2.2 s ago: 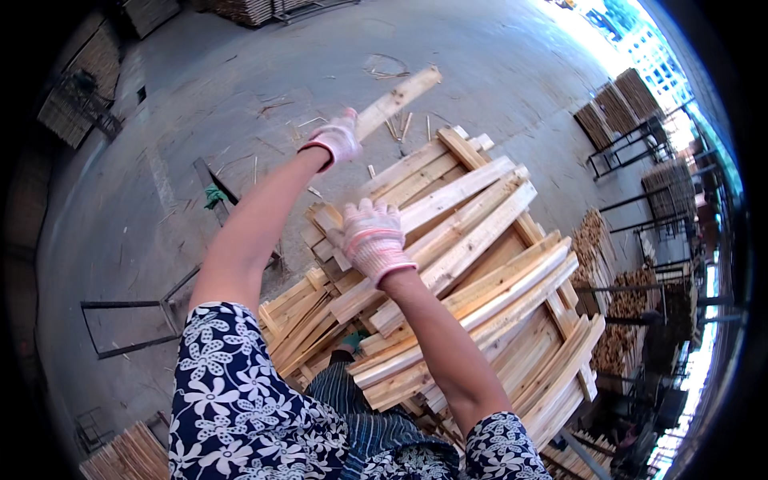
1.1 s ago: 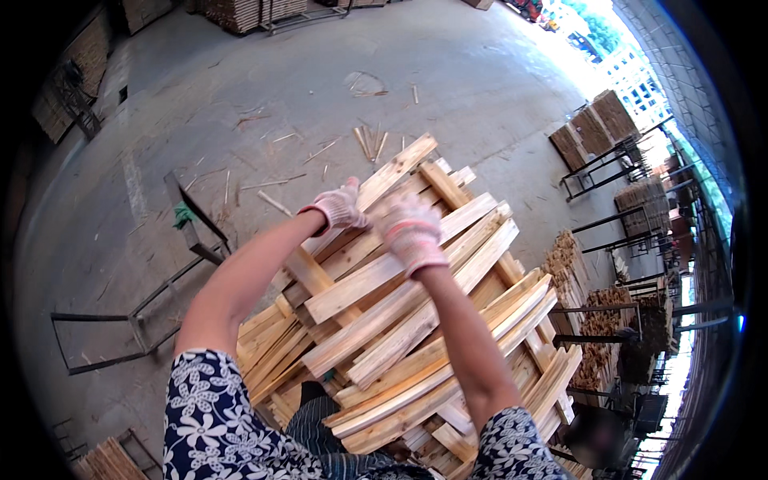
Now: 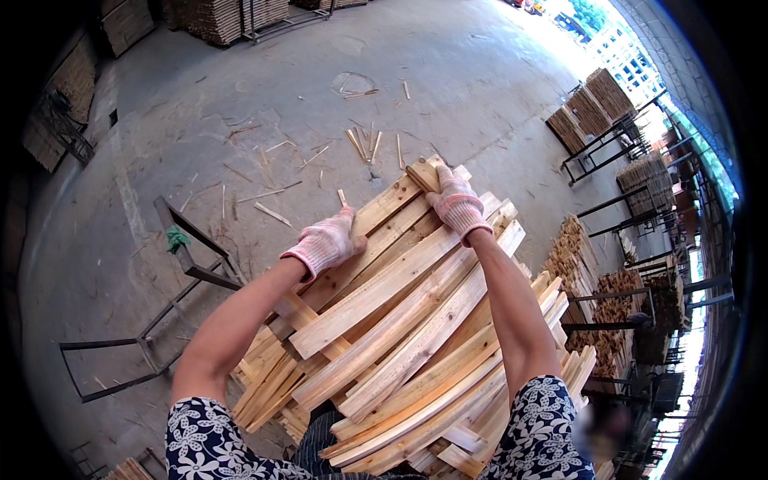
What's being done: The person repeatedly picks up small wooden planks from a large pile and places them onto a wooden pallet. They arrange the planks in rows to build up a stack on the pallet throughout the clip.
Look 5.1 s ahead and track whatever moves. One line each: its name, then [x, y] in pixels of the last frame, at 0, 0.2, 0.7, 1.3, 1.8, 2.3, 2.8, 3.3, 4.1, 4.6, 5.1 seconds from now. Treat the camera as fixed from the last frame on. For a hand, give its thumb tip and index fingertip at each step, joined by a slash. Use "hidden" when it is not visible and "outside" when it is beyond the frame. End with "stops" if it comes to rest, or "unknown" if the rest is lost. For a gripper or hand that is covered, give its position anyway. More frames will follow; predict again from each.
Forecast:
knotty tan plank: [354, 228] [350, 233] [354, 248] [354, 248] [354, 248] [354, 248] [354, 248] hidden hidden hidden hidden
wooden spacer strip: [444, 194] [441, 195] [462, 216] stops
pale pinkish plank: [378, 288] [378, 288] [404, 295] [430, 305] [443, 323] [398, 300] [408, 273] [452, 333] [455, 372] stops
whitish planks: [434, 326] [434, 326] [434, 326] [460, 320] [476, 303] [385, 245] [392, 273] stops
long cream planks: [456, 396] [456, 396] [456, 396] [468, 391] [479, 399] [477, 397] [505, 416] [548, 466] [551, 458] stops
light peach plank: hidden hidden [546, 431] [546, 431] [546, 431] [546, 431] [546, 431] [546, 431] [526, 421] [508, 416] [402, 281]
golden plank: hidden hidden hidden hidden hidden hidden hidden [552, 450] [552, 450] [549, 448] [568, 465]
left hand: [365, 243]/[347, 221] [365, 245]/[346, 223] [385, 296]/[390, 254] [418, 347]/[445, 319] [413, 339]/[449, 286] [354, 275]/[368, 226] [392, 310]/[416, 268] [419, 370]/[449, 337] [503, 452]/[529, 429] [499, 448]/[528, 414] [387, 322]/[403, 291]
right hand: [431, 196]/[442, 174] [429, 195]/[440, 175] [484, 288]/[506, 265] [473, 363]/[505, 357] [493, 372]/[522, 364] [450, 346]/[503, 341] [542, 386]/[574, 372] [548, 448]/[581, 435] [522, 411]/[527, 402] [517, 426]/[542, 415] [530, 456]/[555, 444]

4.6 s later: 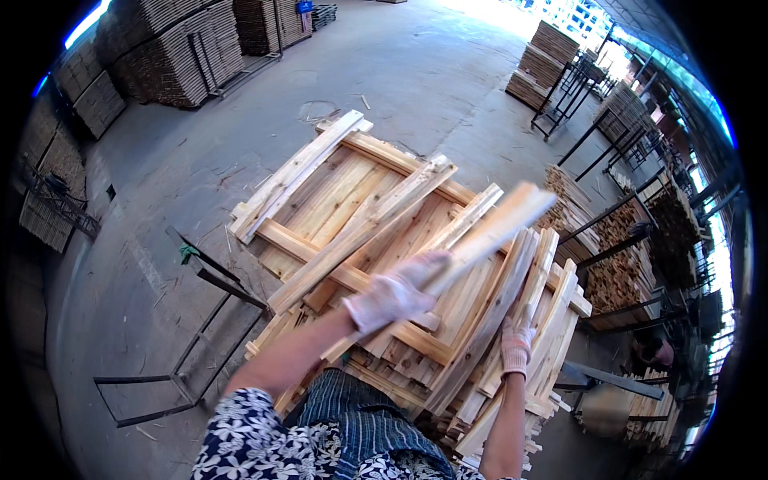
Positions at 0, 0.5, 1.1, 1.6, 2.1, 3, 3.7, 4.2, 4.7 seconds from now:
pale pinkish plank: [360, 234] [360, 234] [360, 234] [360, 234] [360, 234] [385, 246] [406, 274] [430, 279] [327, 222]
whitish planks: [298, 174] [298, 174] [298, 174] [291, 183] [291, 172] [281, 173] stops
yellowish knotty plank: [426, 258] [426, 258] [426, 258] [426, 258] [426, 258] [426, 258] [411, 287] [435, 285] [325, 228]
light peach plank: [438, 274] [326, 201] [324, 193] [318, 204] [306, 185] [291, 182] stops
golden plank: [518, 312] [506, 285] [341, 196] [319, 200] [307, 187] [300, 189] stops
greyish brown planks: [486, 318] [486, 318] [486, 318] [486, 318] [486, 318] [495, 320] [467, 310] [464, 302] [405, 257]
left hand: [432, 301]/[450, 259] [313, 223]/[321, 200] [312, 226]/[312, 194] [285, 185]/[285, 178] [280, 177]/[273, 171] [389, 259]/[397, 219] [436, 270]/[417, 233] [451, 278]/[445, 251] [357, 218]/[354, 185]
right hand: [501, 324]/[526, 307] [503, 330]/[529, 311] [335, 210]/[368, 199] [330, 191]/[353, 179] [302, 185]/[330, 169] [489, 310]/[528, 292] [468, 294]/[508, 279] [462, 284]/[495, 264] [411, 236]/[453, 214]

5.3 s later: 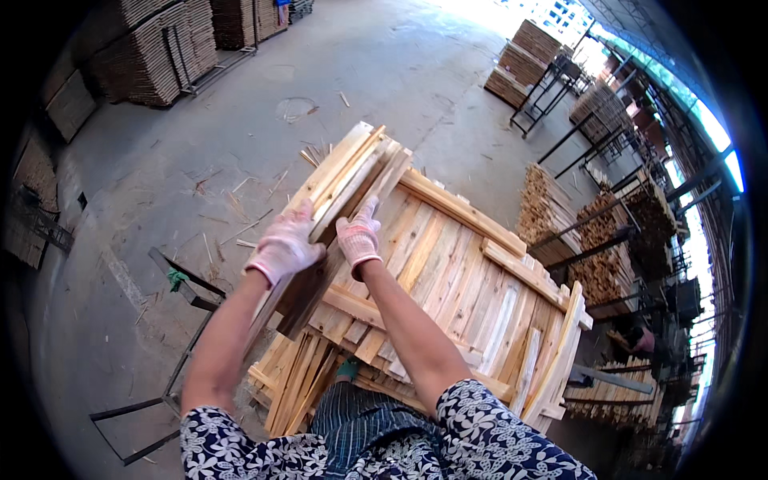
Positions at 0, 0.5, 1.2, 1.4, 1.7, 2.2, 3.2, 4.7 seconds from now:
pale pinkish plank: [306, 228] [271, 223] [309, 227] stops
yellowish knotty plank: [310, 222] [264, 216] [306, 220] stops
long cream planks: [556, 354] [556, 354] [556, 354] [556, 354] [565, 394] [554, 373] stops
short pale plank: [526, 370] [526, 370] [523, 354] [513, 358] [519, 362] stops
left hand: [319, 250]/[299, 205] [253, 199]/[258, 200] [444, 300]/[458, 284] [471, 346]/[484, 331] [514, 374]/[526, 359] outside [461, 442]/[466, 429] [473, 464]/[483, 444]
right hand: [341, 224]/[376, 202] [342, 234]/[357, 216] [506, 348]/[530, 336] [505, 348]/[520, 337] [541, 415]/[563, 409] [427, 475]/[419, 475] outside [458, 465]/[456, 455]

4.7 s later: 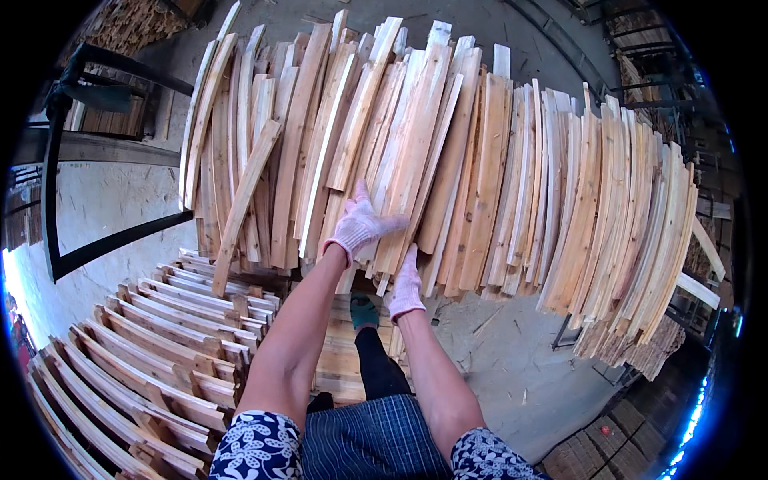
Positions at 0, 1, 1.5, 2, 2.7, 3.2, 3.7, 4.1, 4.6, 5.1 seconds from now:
bundle of mixed planks: [408, 174] [414, 260] [461, 390] [427, 357] hidden outside outside outside outside outside
left hand: [408, 228]/[356, 185] [407, 319]/[382, 307] [461, 449]/[437, 414] [413, 398]/[393, 375] unknown
right hand: [414, 245]/[390, 247] [454, 294]/[431, 282] [533, 409]/[467, 400] [445, 346]/[410, 353] unknown

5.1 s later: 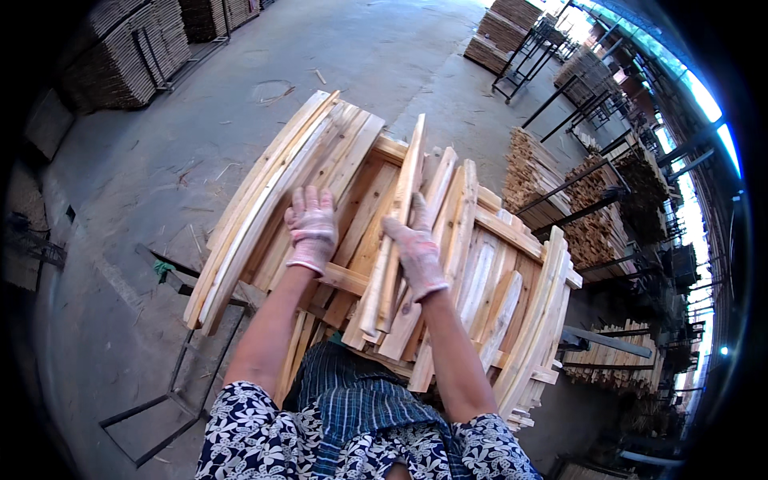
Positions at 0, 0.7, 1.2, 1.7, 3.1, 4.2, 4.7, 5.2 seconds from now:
short pale plank: [499, 319] [499, 319] [499, 319] [495, 321] [487, 299] hidden hidden hidden
bundle of mixed planks: [408, 252] [415, 261] [425, 268] [406, 255] [371, 227] [425, 245] stops
left hand: [327, 214]/[325, 192] [339, 217]/[333, 196] [407, 250]/[388, 203] [367, 231]/[361, 218] [379, 319]/[387, 284] [389, 299]/[383, 261] [381, 288]/[376, 248] [398, 286]/[393, 248]
right hand: [389, 220]/[415, 195] [378, 224]/[386, 200] [455, 275]/[475, 259] [503, 294]/[520, 279] [471, 305]/[488, 287] [385, 400]/[376, 389] [408, 411]/[401, 400] [398, 406]/[393, 397]

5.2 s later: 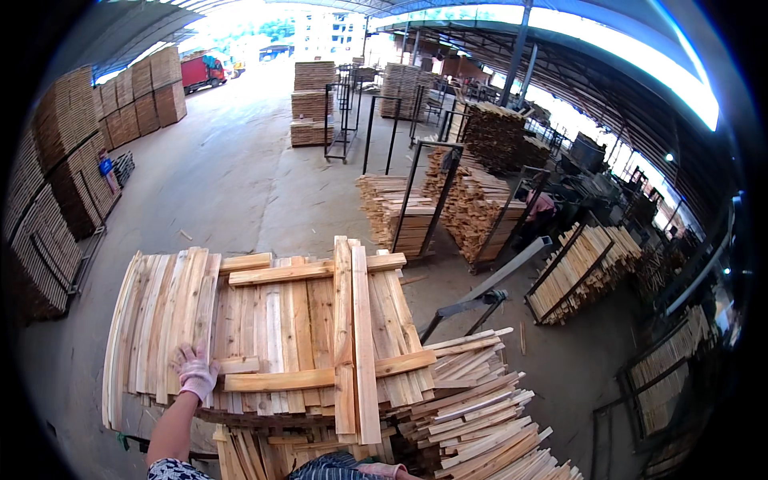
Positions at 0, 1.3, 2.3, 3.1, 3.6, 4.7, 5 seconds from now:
left hand: [211, 371]/[192, 345] [206, 367]/[187, 349] [291, 373]/[286, 360] [387, 366]/[394, 353] [449, 451]/[451, 444] [433, 466]/[414, 462] [433, 466]/[420, 465]
right hand: [344, 473]/[333, 468] [353, 470]/[342, 466] [356, 471]/[346, 464] outside/[321, 472] outside [443, 464]/outside [444, 465]/[455, 479]

